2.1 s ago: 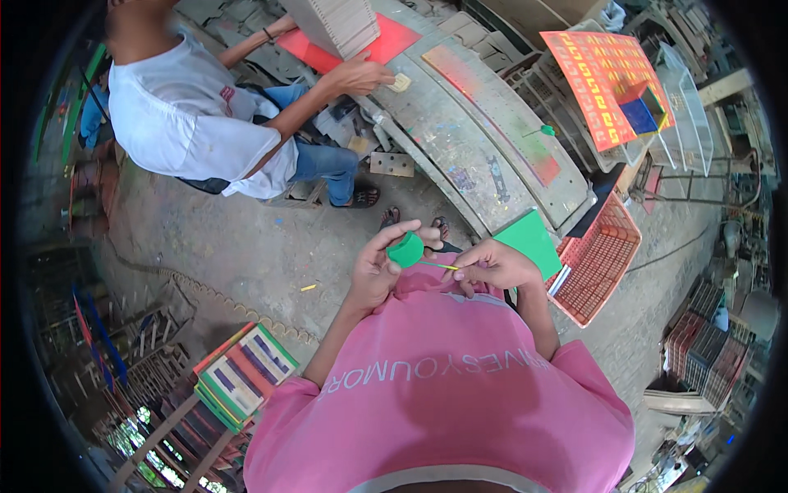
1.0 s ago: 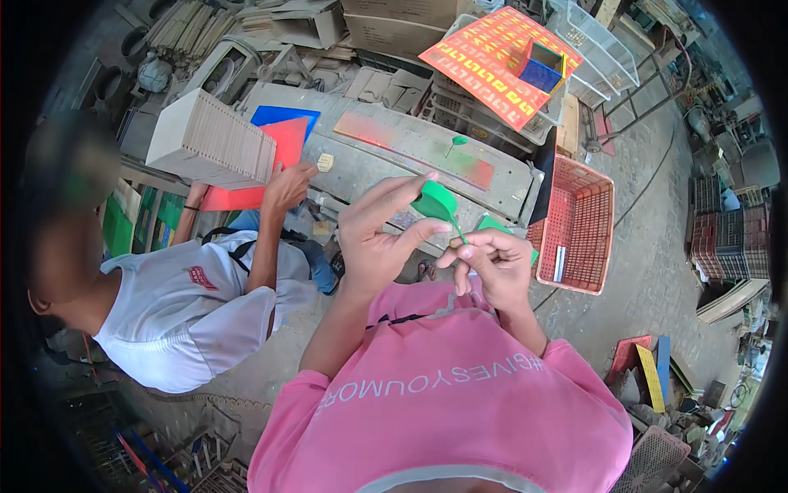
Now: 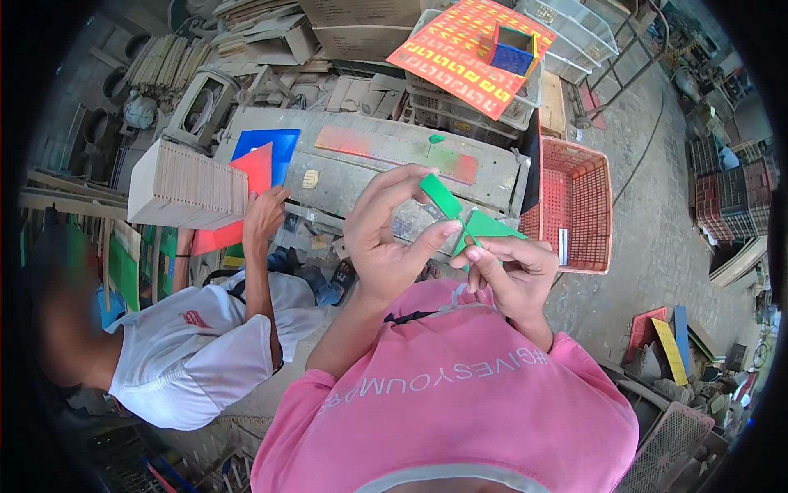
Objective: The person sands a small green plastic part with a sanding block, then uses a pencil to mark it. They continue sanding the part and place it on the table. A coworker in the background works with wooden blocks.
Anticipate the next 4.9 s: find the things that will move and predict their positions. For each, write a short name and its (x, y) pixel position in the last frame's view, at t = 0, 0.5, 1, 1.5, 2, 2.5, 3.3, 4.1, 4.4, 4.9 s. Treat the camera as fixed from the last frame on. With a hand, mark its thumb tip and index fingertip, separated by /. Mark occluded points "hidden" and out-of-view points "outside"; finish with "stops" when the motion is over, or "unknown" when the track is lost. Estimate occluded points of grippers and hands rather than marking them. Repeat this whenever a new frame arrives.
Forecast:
green crescent-shaped part on a thin stick: (441, 196) (430, 198) (408, 215) (414, 198) (409, 201) (411, 201) (418, 218) (398, 223) (386, 238) (384, 227)
left hand: (453, 224)/(427, 179) (406, 200)/(416, 178) (373, 192)/(403, 165) (412, 229)/(391, 189) (381, 224)/(369, 197) (411, 229)/(393, 172) (395, 207)/(401, 197) (383, 215)/(397, 186) (368, 222)/(385, 201) (377, 232)/(384, 195)
right hand: (475, 252)/(469, 241) (468, 243)/(465, 230) (457, 249)/(453, 234) (443, 247)/(433, 253) (451, 243)/(436, 260) (445, 250)/(430, 271) (451, 259)/(440, 272) (437, 259)/(430, 263) (429, 265)/(425, 267) (428, 253)/(425, 255)

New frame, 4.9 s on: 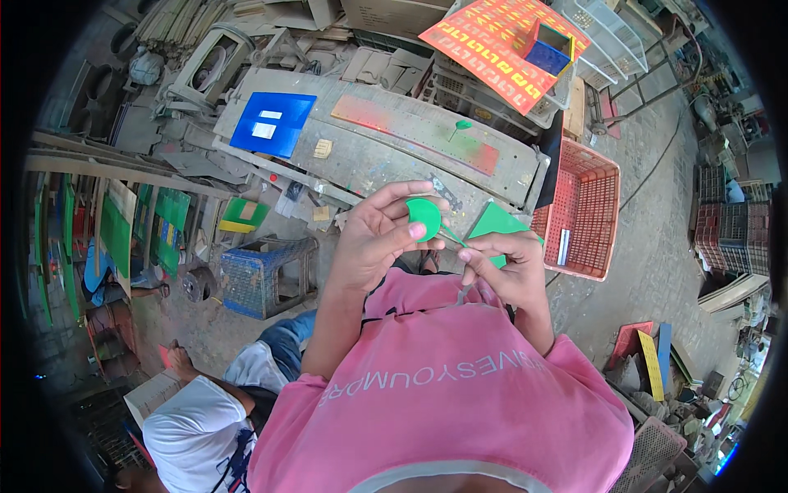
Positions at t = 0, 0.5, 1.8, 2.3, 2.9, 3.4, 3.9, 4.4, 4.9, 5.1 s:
green crescent-shaped part on a thin stick: (424, 218) (418, 192) (442, 136) (440, 130) (424, 130) (427, 128) (423, 128) (420, 117) (241, 215) (211, 263)
left hand: (420, 224)/(427, 184) (407, 213)/(395, 183) (300, 337)/(304, 340) (304, 327)/(309, 329) (305, 325)/(310, 326) (305, 324)/(310, 324) (302, 322)/(307, 322) (284, 274)/(290, 273) (269, 239)/(266, 234) (239, 276)/(235, 273)
right hand: (466, 251)/(462, 253) (453, 227)/(449, 231) (429, 133)/(431, 134) (426, 130)/(427, 132) (417, 130)/(422, 130) (419, 131)/(424, 130) (418, 131)/(418, 129) (406, 124)/(412, 126) (257, 231)/(256, 226) (231, 274)/(224, 267)

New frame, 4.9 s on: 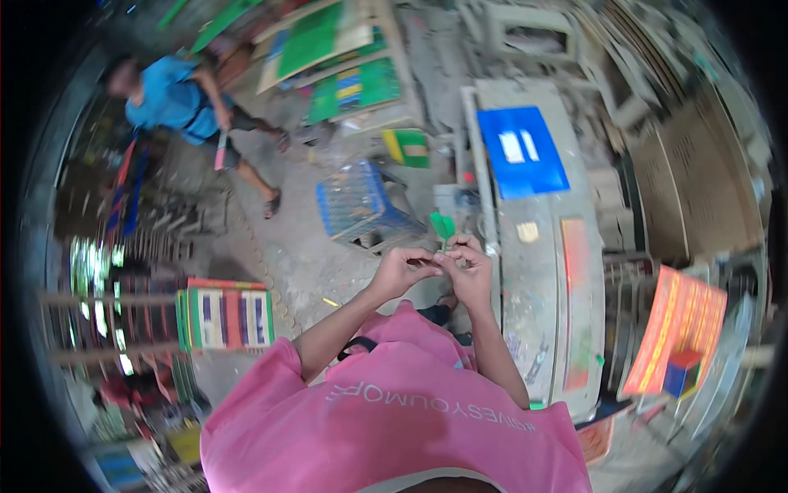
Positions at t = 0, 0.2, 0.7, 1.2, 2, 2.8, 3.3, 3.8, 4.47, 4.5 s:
green crescent-shaped part on a thin stick: (442, 226) (376, 228) (202, 317) (234, 294) (311, 257) (312, 253) (510, 268) (591, 291) (585, 294) (584, 295)
left hand: (435, 273)/(438, 263) (382, 268)/(382, 260) (251, 314)/(248, 312) (286, 313)/(282, 310) (361, 301)/(361, 294) (381, 295)/(382, 292) (512, 314)/(516, 311) (578, 304)/(579, 303) (573, 300)/(575, 302) (572, 298)/(575, 301)
right hand: (438, 260)/(443, 256) (382, 266)/(383, 253) (514, 313)/(513, 314) (532, 328)/(531, 330) (539, 340)/(538, 340) (533, 358)/(529, 360) (521, 383)/(520, 381) (423, 432)/(418, 428) (390, 402)/(387, 398) (393, 403)/(389, 399)

